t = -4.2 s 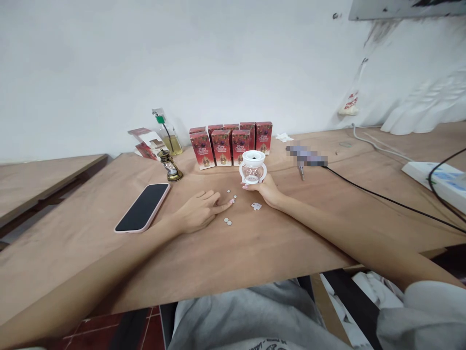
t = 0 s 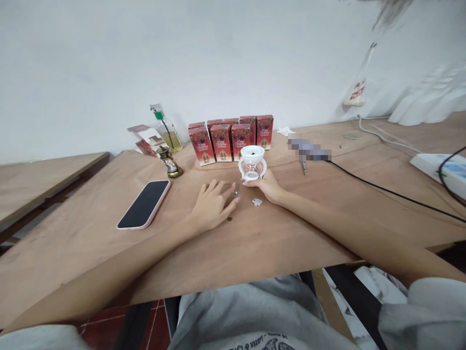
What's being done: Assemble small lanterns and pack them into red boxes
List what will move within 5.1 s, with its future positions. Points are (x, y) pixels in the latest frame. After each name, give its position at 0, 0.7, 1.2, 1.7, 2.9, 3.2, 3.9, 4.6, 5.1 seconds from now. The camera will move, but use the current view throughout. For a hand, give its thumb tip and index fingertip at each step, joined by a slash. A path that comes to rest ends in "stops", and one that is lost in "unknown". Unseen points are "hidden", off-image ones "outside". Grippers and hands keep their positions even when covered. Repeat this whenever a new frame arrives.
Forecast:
small white lantern: (252, 164) (252, 164) (253, 164) (252, 164) (241, 186) (239, 187) (244, 180) (242, 189) (242, 190)
silver button battery: (236, 193) hidden hidden (215, 215) (231, 189) hidden hidden hidden hidden
left hand: (239, 200)/(237, 188) (267, 283)/(263, 248) (252, 304)/(265, 291) (220, 217)/(217, 217) (227, 190)/(228, 188) (221, 192)/(231, 189) (221, 213)/(220, 208) (230, 220)/(227, 216) (227, 208)/(225, 211)
right hand: (242, 182)/(246, 169) (241, 183)/(246, 171) (242, 183)/(245, 171) (241, 183)/(245, 167) (241, 194)/(237, 183) (242, 194)/(238, 184) (244, 191)/(242, 181) (253, 188)/(241, 184) (252, 189)/(240, 184)

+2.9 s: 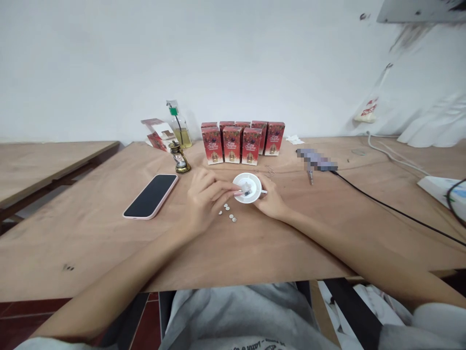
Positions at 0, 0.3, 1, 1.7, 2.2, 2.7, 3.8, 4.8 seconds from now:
small white lantern: (248, 188) (247, 188) (251, 183) (248, 191) (248, 192) (248, 193) (243, 197) (246, 190)
silver button battery: (231, 216) (231, 216) (231, 216) (230, 217) (231, 209) (228, 194) (235, 203) hidden
left hand: (237, 190)/(238, 188) (230, 191)/(241, 189) (227, 212)/(225, 207) (235, 220)/(231, 217) (233, 208)/(229, 211) (229, 192)/(222, 195) (230, 205)/(235, 201) (241, 222)/(235, 217)
right hand: (248, 195)/(245, 184) (249, 196)/(246, 186) (250, 193)/(249, 183) (259, 191)/(248, 186) (258, 192)/(247, 186) (258, 194)/(247, 187) (253, 199)/(240, 192) (251, 198)/(246, 190)

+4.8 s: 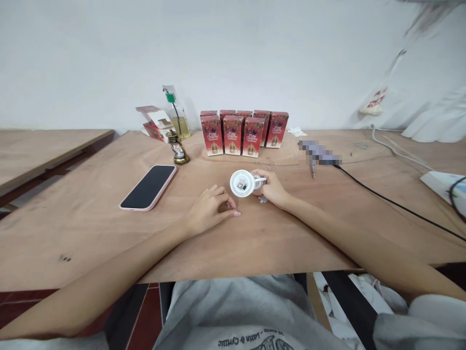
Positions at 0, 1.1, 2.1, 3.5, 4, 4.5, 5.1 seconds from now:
small white lantern: (246, 183) (244, 188) (244, 190) (224, 184) (227, 188) (222, 184) (226, 189)
silver button battery: (236, 212) (230, 195) (238, 192) hidden hidden hidden hidden
left hand: (241, 215)/(234, 210) (229, 197)/(232, 194) (233, 194)/(236, 191) (234, 194)/(214, 178) (234, 198)/(219, 185) (232, 194)/(214, 177) (231, 195)/(225, 178)

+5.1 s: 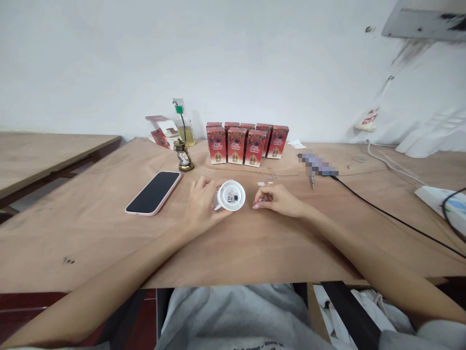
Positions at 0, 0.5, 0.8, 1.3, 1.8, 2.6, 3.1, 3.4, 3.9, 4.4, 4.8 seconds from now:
small white lantern: (230, 196) (237, 204) (238, 205) (239, 207) (239, 208) (237, 210) (237, 210) (230, 201) (231, 202) (203, 178) (208, 181)
white plastic battery cover: (257, 205) (246, 201) (245, 204) (244, 207) (244, 208) (242, 224) (242, 223) (233, 206) (234, 206) (206, 178) (211, 181)
left hand: (234, 203)/(229, 186) (242, 209)/(239, 192) (244, 210)/(239, 194) (245, 211)/(241, 195) (246, 212)/(244, 194) (240, 217)/(242, 204) (240, 211)/(239, 208) (234, 201)/(228, 193) (235, 204)/(229, 193) (212, 181)/(201, 170) (215, 184)/(204, 174)
right hand: (252, 208)/(256, 206) (250, 200)/(253, 199) (246, 203)/(248, 202) (245, 204)/(248, 204) (244, 208)/(248, 208) (242, 232)/(244, 214) (248, 223)/(247, 215) (270, 180)/(268, 180) (268, 191)/(251, 183) (258, 208)/(255, 198) (254, 289)/(245, 270)

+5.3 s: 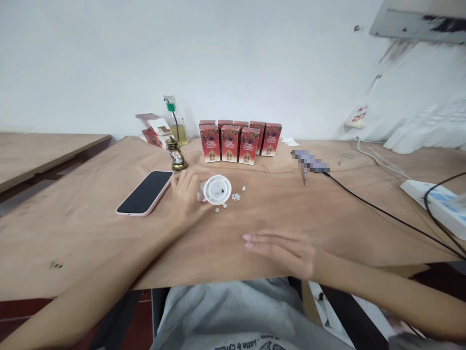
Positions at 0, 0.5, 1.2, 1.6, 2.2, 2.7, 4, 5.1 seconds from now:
small white lantern: (215, 190) (226, 201) (220, 191) (221, 192) (228, 200) (229, 200) (228, 200) (220, 193)
white plastic battery cover: (217, 190) (228, 203) (221, 191) (223, 192) (229, 202) (230, 202) (231, 203) (222, 194)
left hand: (222, 195)/(212, 181) (234, 207)/(225, 191) (222, 194)/(215, 181) (224, 196)/(218, 184) (230, 201)/(226, 191) (230, 201)/(228, 191) (230, 203)/(227, 189) (226, 201)/(217, 185)
right hand: (268, 255)/(244, 250) (240, 214)/(231, 220) (244, 203)/(238, 203) (242, 203)/(238, 203) (239, 207)/(234, 208) (239, 209)/(234, 210) (244, 196)/(251, 198) (253, 187)/(259, 188)

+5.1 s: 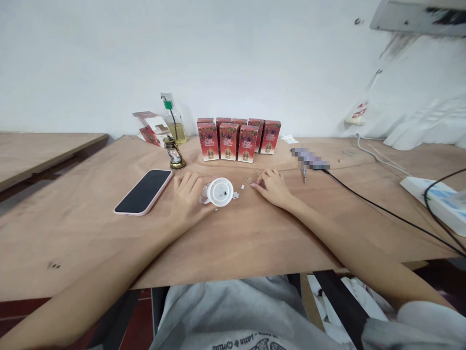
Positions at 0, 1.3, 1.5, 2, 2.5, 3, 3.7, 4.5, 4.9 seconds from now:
small white lantern: (218, 192) (202, 180) (206, 181) (218, 187) stops
left hand: (225, 200)/(215, 183) (202, 170)/(199, 169) (202, 170)/(204, 171) (216, 178)/(218, 178) (213, 176)/(219, 176) (215, 177)/(213, 176) (215, 177)/(217, 176) (214, 179)/(216, 177) (215, 178)/(212, 173)
right hand: (252, 185)/(258, 186) (240, 202)/(244, 180) (240, 201)/(243, 185) (238, 198)/(245, 176) (232, 203)/(239, 178) (232, 206)/(237, 182) (233, 206)/(239, 174) (235, 203)/(234, 177) (235, 202)/(235, 178)

